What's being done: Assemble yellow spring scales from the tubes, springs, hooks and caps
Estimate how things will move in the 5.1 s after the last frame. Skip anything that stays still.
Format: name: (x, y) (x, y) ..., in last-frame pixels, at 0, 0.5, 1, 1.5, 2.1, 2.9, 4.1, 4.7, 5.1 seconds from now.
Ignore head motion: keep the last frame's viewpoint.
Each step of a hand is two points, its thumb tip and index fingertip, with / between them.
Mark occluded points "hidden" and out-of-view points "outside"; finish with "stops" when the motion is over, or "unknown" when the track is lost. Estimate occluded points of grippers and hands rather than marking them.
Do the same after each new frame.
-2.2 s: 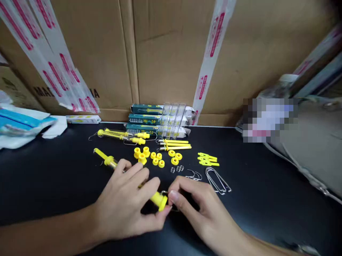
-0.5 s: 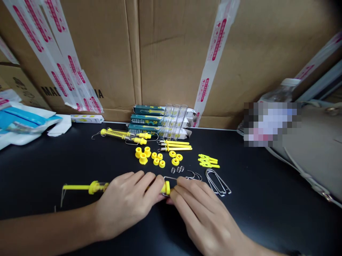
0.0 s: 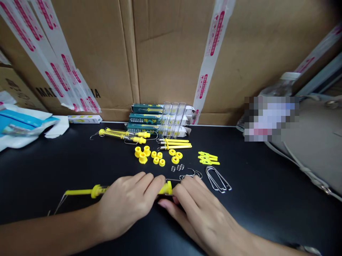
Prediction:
yellow scale rod with spring and hook: (88, 192) (89, 201) (87, 203) (88, 200) (86, 189) (79, 191) (81, 192) (80, 196) (82, 198)
clear plastic scale tube: (131, 190) (132, 193) (134, 196) (135, 198) (132, 191) (129, 195) (130, 200) (129, 201) (125, 194)
U-shaped metal handle: (174, 187) (176, 186) (180, 190) (182, 198) (185, 193) (182, 198) (183, 210) (183, 205) (174, 191)
yellow top cap: (167, 188) (168, 186) (173, 191) (174, 197) (170, 193) (173, 198) (174, 208) (172, 204) (163, 191)
left hand: (162, 191)/(162, 181) (151, 186)/(158, 186) (152, 190)/(163, 178) (164, 196)/(166, 180) (179, 208)/(163, 182) (168, 195)/(164, 187) (171, 207)/(163, 196) (171, 204)/(161, 195) (163, 191)/(150, 197)
right hand: (166, 202)/(173, 207) (166, 194)/(179, 207) (171, 195)/(187, 223) (169, 203)/(188, 227) (185, 187)/(180, 166) (180, 184)/(178, 199) (173, 187)/(185, 208) (174, 187)/(182, 211) (167, 214)/(172, 206)

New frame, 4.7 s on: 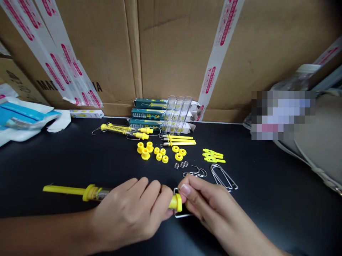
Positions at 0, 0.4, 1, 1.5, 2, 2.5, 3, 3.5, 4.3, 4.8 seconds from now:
yellow scale rod with spring and hook: (80, 191) (82, 193) (82, 205) (82, 208) (74, 195) (80, 186) (81, 185) (84, 183) (90, 179) (92, 174)
clear plastic scale tube: (131, 198) (127, 190) (130, 198) (130, 202) (123, 178) (127, 180) (128, 178) (129, 176) (134, 177) (133, 183)
U-shaped metal handle: (187, 204) (178, 189) (177, 194) (179, 199) (209, 219) (190, 170) (188, 174) (221, 159) (238, 156) (241, 166)
yellow top cap: (176, 203) (167, 189) (168, 194) (171, 199) (175, 160) stops
left hand: (175, 203)/(164, 193) (166, 189)/(153, 195) (165, 194)/(155, 203) (161, 201)/(155, 209) (156, 173)/(142, 180) (154, 175)/(146, 181) (164, 179)/(147, 181) (154, 174)/(159, 169) (169, 186)/(158, 166) (160, 175)/(148, 185)
right hand: (178, 184)/(186, 209) (171, 213)/(176, 204) (172, 203)/(181, 221) (180, 204)/(185, 230) (189, 215)/outside (192, 183)/(186, 189) (192, 185)/(180, 189) (223, 159)/(217, 165) (231, 156)/(219, 154) (232, 159)/(214, 142)

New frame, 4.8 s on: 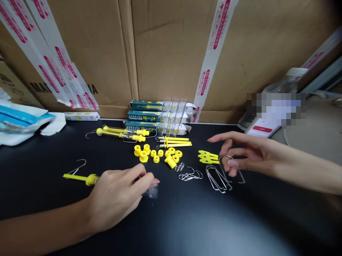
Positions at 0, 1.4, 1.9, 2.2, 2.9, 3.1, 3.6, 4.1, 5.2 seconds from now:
yellow scale rod with spring and hook: (85, 178) (85, 176) (87, 173) (88, 177) (90, 172) (87, 178) (86, 179) (86, 179) (92, 176)
clear plastic scale tube: (128, 186) (128, 184) (130, 178) (131, 189) (131, 178) (130, 187) (129, 188) (129, 188) (133, 185)
U-shaped metal handle: (232, 168) (222, 182) stops
yellow top cap: (170, 161) (170, 161) (170, 161) (170, 161) (170, 161) (170, 161) (169, 161) (177, 168) (180, 163)
left hand: (155, 178)/(143, 188) (146, 177)/(138, 191) (148, 180)/(147, 180) (148, 196)/(150, 192) (150, 183)/(154, 174) (153, 193)/(149, 187) (151, 189)/(146, 190) (151, 187)/(146, 189) (158, 188)/(146, 188)
right hand: (225, 160)/(209, 144) (203, 156)/(205, 159) (188, 162)/(186, 164) (202, 146)/(203, 171) (237, 130)/(234, 162) (221, 132)/(217, 152) (170, 164)/(165, 155) (179, 170)/(173, 163) (179, 168)/(180, 159)

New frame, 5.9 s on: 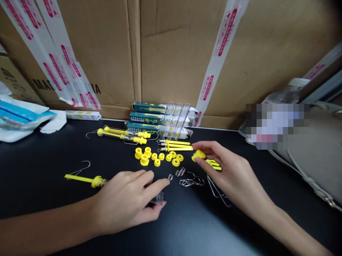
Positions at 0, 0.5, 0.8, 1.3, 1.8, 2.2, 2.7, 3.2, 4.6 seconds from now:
yellow scale rod with spring and hook: (91, 181) (90, 182) (91, 184) (92, 183) (93, 182) (91, 181) (140, 181) (152, 172) (178, 179)
clear plastic scale tube: (133, 191) (133, 190) (133, 199) (134, 199) (136, 197) (138, 190) (162, 177) (170, 166) (202, 168)
yellow top cap: (198, 156) (209, 147) (199, 153) (140, 162) (136, 163) (143, 160) stops
left hand: (157, 197)/(168, 184) (157, 197)/(169, 178) (161, 206)/(166, 188) (162, 210)/(156, 204) (159, 211)/(153, 201) (152, 200)/(162, 185) (145, 191)/(144, 166) (140, 182)/(146, 169) (171, 191)/(163, 189)
right hand: (196, 157)/(194, 149) (204, 148)/(208, 137) (196, 154)/(188, 147) (142, 163)/(130, 161) (136, 167)/(123, 159) (161, 212)/(160, 181) (182, 173)/(177, 169) (203, 150)/(191, 148) (201, 165)/(195, 161)

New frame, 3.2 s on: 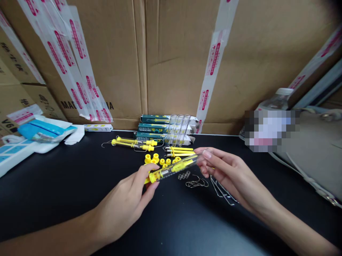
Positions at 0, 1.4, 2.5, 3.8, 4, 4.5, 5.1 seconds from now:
yellow scale rod with spring and hook: (163, 173) (185, 177) (178, 171) (172, 167) stops
clear plastic scale tube: (177, 167) (203, 167) (216, 146) (215, 133) (209, 131) (199, 130) (196, 132)
left hand: (154, 181)/(158, 171) (180, 188)/(173, 189) (163, 173)/(160, 192) (164, 171)/(163, 184) stops
right hand: (203, 153)/(194, 152) (202, 164)/(197, 161) (222, 136)/(214, 139) (212, 134)/(212, 126) (205, 133)/(211, 126) (198, 135)/(197, 130) (190, 140)/(189, 134)

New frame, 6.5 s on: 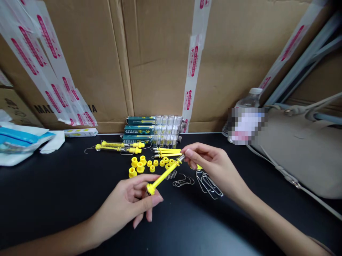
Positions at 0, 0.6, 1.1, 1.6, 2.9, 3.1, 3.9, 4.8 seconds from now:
yellow scale rod with spring and hook: (166, 174) (164, 178) (115, 186) (117, 188) (122, 193) (124, 194) (122, 199) (122, 197)
left hand: (163, 194)/(161, 178) (162, 199)/(159, 194) (155, 191)/(145, 188) (149, 183)/(156, 181) (156, 185)/(154, 185) (158, 187)/(156, 190) (156, 186)/(149, 206) (152, 179)/(149, 208)
right hand: (183, 152)/(182, 155) (184, 160)/(169, 149) (149, 214)/(152, 183) (147, 208)/(151, 207) (144, 216)/(152, 214) (150, 213)/(150, 218) (150, 219)/(153, 192) (151, 218)/(150, 186)

